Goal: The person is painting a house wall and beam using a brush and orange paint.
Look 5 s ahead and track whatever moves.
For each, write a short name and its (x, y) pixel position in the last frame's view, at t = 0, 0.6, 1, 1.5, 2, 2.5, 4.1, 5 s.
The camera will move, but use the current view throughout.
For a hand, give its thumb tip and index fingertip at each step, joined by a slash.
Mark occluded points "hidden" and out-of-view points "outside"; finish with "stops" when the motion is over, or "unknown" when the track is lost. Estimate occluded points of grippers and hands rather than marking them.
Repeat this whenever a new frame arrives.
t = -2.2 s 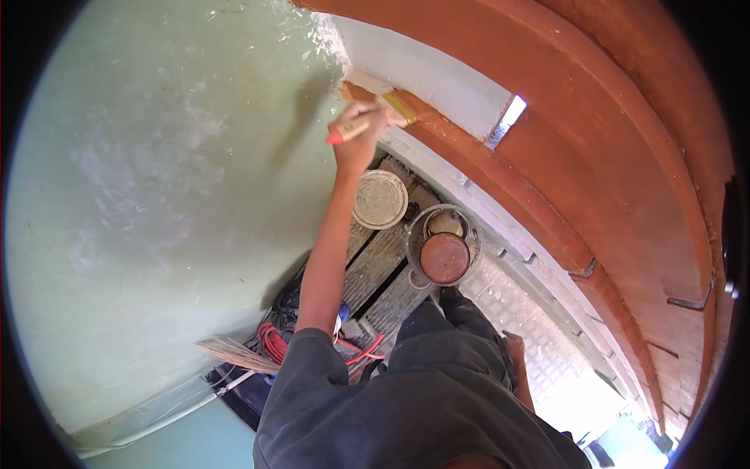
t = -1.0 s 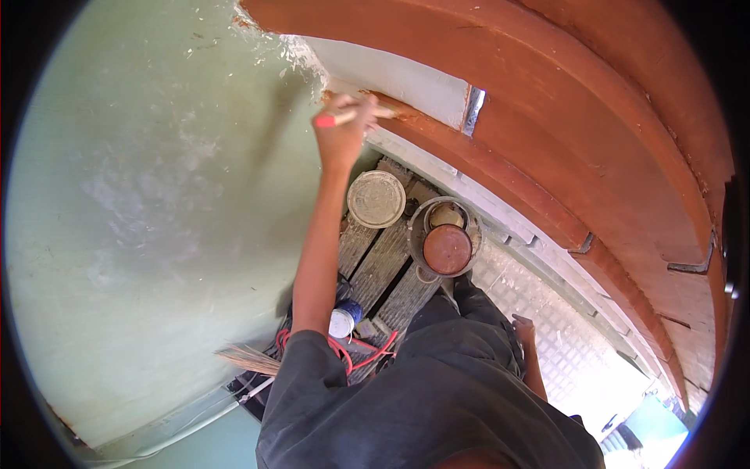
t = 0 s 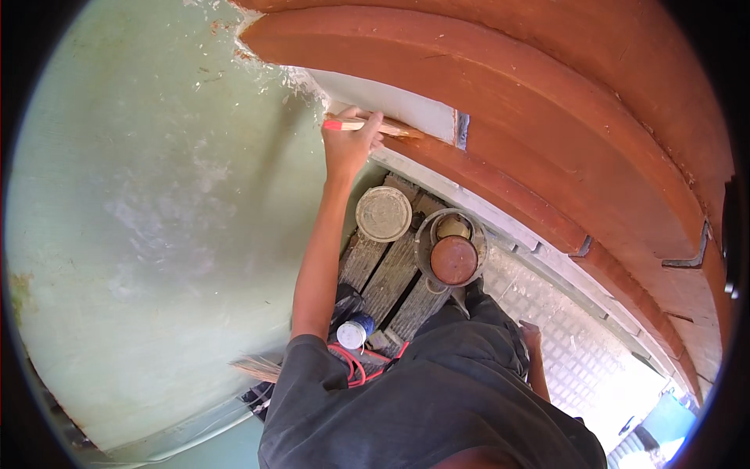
wooden paintbrush with red tip: (373, 127) (392, 159) (335, 136) (384, 154) (401, 147) (432, 141) (374, 119) (378, 137)
left hand: (379, 113)/(377, 124) (404, 147)/(402, 158) (341, 125)/(342, 130) (387, 148)/(389, 147) (405, 142)/(405, 134) (432, 143)/(416, 139) (384, 117)/(372, 122) (376, 141)/(386, 131)

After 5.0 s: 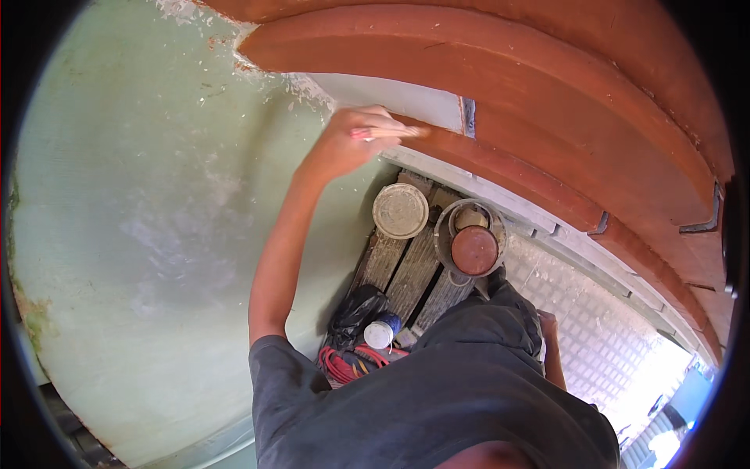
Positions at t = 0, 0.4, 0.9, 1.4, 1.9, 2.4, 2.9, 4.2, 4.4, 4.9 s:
wooden paintbrush with red tip: (387, 132) (414, 133) (365, 107) (363, 110) (343, 138) (399, 174) (419, 159) (344, 140) (364, 151) (346, 133)
left hand: (385, 137)/(393, 125) (418, 138)/(411, 138) (374, 108)/(365, 118) (370, 107)/(363, 120) (336, 128)/(331, 130) (396, 162)/(389, 162) (420, 151)/(421, 149) (350, 129)/(353, 131) (371, 136)/(372, 140) (348, 122)/(336, 119)

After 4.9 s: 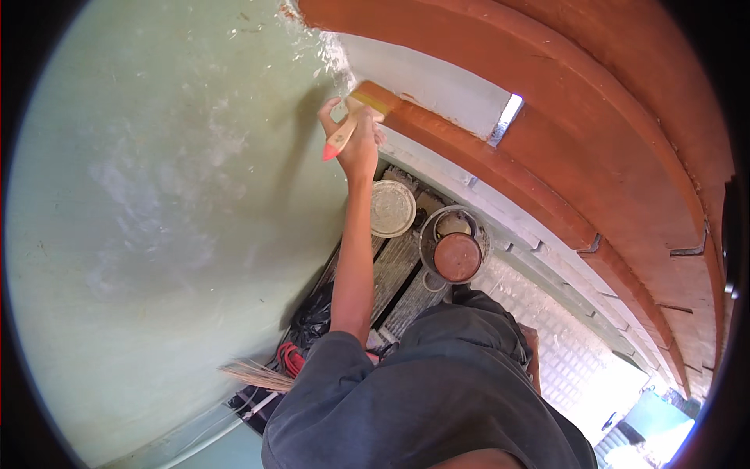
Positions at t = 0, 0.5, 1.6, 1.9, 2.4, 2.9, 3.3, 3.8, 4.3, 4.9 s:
wooden paintbrush with red tip: (356, 120) (351, 97) (351, 88) (376, 105) (384, 121) (353, 108) (400, 115) (346, 100) (335, 95) (329, 99)
left hand: (361, 109)/(348, 103) (355, 95)/(351, 92) (362, 92)/(349, 93) (384, 103)/(379, 102) (394, 119)/(401, 115) (353, 106)/(363, 101) (404, 121)/(411, 111) (363, 99)/(355, 105) (350, 92)/(344, 99) (342, 96)/(340, 105)
right hand: (518, 329)/(515, 322) (512, 327)/(510, 323) (506, 326)/(505, 319) (503, 327)/(501, 321) (502, 327)/(500, 322) (504, 322)/(503, 316) (505, 323)/(502, 317) (516, 314)/(516, 306) (429, 197)/(419, 181) (422, 197)/(407, 178)

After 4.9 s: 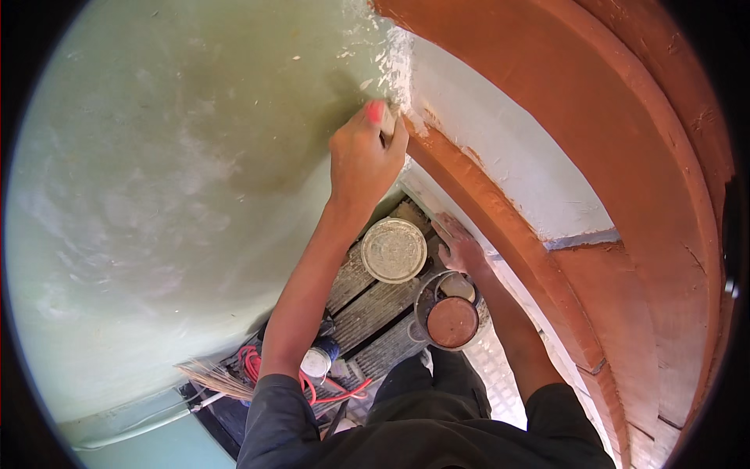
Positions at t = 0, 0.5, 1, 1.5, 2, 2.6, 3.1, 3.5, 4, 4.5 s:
wooden paintbrush with red tip: (386, 121) (344, 206) (350, 196) (393, 171) (396, 185) (378, 159) (381, 151) (371, 157) (400, 121) (429, 195)
left hand: (404, 124)/(396, 133) (361, 199)/(354, 187) (366, 180)/(351, 168) (410, 157)/(401, 148) (413, 168)/(411, 160) (392, 145)/(392, 140) (395, 139)/(395, 135) (394, 150)/(387, 138) (421, 132)/(411, 126) (424, 186)/(448, 168)

